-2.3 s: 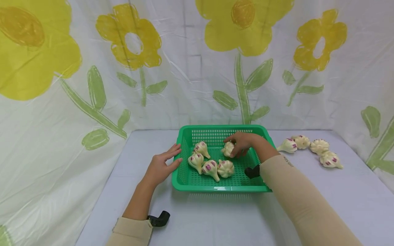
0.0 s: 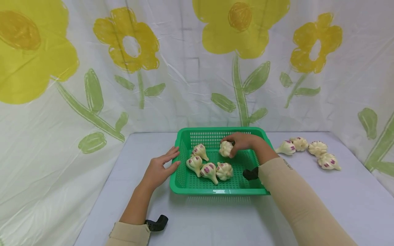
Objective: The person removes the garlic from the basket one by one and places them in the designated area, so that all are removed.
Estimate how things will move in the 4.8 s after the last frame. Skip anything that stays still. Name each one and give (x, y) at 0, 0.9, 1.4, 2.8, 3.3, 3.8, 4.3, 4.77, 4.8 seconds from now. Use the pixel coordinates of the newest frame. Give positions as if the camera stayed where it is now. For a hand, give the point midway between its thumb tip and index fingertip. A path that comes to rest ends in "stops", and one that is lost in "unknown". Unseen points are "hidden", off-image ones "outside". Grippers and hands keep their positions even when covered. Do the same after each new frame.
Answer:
white garlic bulb with purple marks: (226, 148) (221, 138) (222, 133) (237, 115) (256, 108) (286, 114) (309, 127) (309, 143) (309, 144)
right hand: (222, 149) (217, 139) (219, 133) (234, 114) (252, 108) (282, 113) (306, 125) (305, 141) (305, 141)

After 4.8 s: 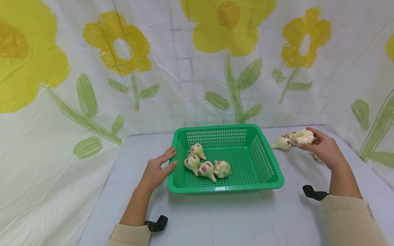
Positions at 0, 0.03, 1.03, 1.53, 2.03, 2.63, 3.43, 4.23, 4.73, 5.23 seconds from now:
white garlic bulb with purple marks: (303, 137) (304, 138) (300, 149) (300, 150) (296, 149) (295, 147) stops
right hand: (300, 135) (300, 136) (299, 146) (297, 146) (296, 146) (295, 145) (295, 144) (293, 142) (286, 140) (272, 132)

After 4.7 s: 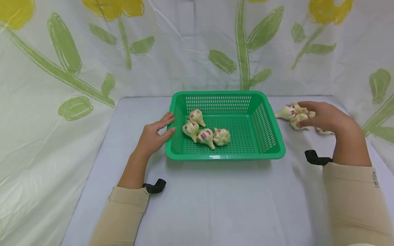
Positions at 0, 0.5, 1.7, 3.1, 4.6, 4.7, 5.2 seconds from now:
white garlic bulb with purple marks: (222, 137) (222, 137) (222, 137) (221, 137) (218, 121) stops
right hand: (293, 114) (279, 105) (220, 113) (214, 132) (213, 117) (213, 119) (214, 122)

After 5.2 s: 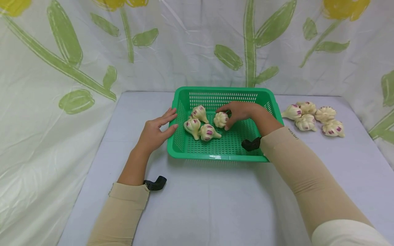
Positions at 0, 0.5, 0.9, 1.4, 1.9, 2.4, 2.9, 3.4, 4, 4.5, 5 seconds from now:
white garlic bulb with purple marks: (221, 120) (221, 120) (221, 120) (219, 115) (218, 110) (218, 102) (222, 93) (231, 81) (260, 73) (307, 78) (319, 106)
right hand: (218, 120) (218, 120) (218, 120) (215, 115) (214, 111) (214, 102) (218, 93) (227, 80) (256, 72) (305, 76) (315, 103)

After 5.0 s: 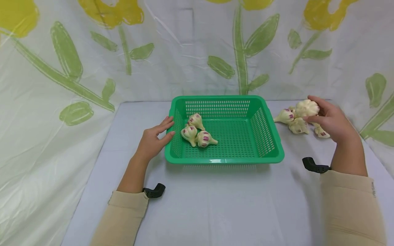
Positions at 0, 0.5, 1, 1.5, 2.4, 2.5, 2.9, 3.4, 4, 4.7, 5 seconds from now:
white garlic bulb with purple marks: (307, 109) (308, 126) (312, 131) (308, 135) stops
right hand: (303, 106) (304, 123) (308, 129) (305, 133) (302, 133) (302, 133) (302, 132) (301, 132) (303, 128) (294, 117) (283, 108)

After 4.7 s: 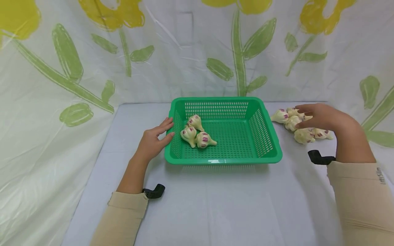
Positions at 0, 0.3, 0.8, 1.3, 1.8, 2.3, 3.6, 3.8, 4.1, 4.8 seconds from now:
right hand: (291, 118) (280, 109) (243, 108) (213, 124) (197, 137) stops

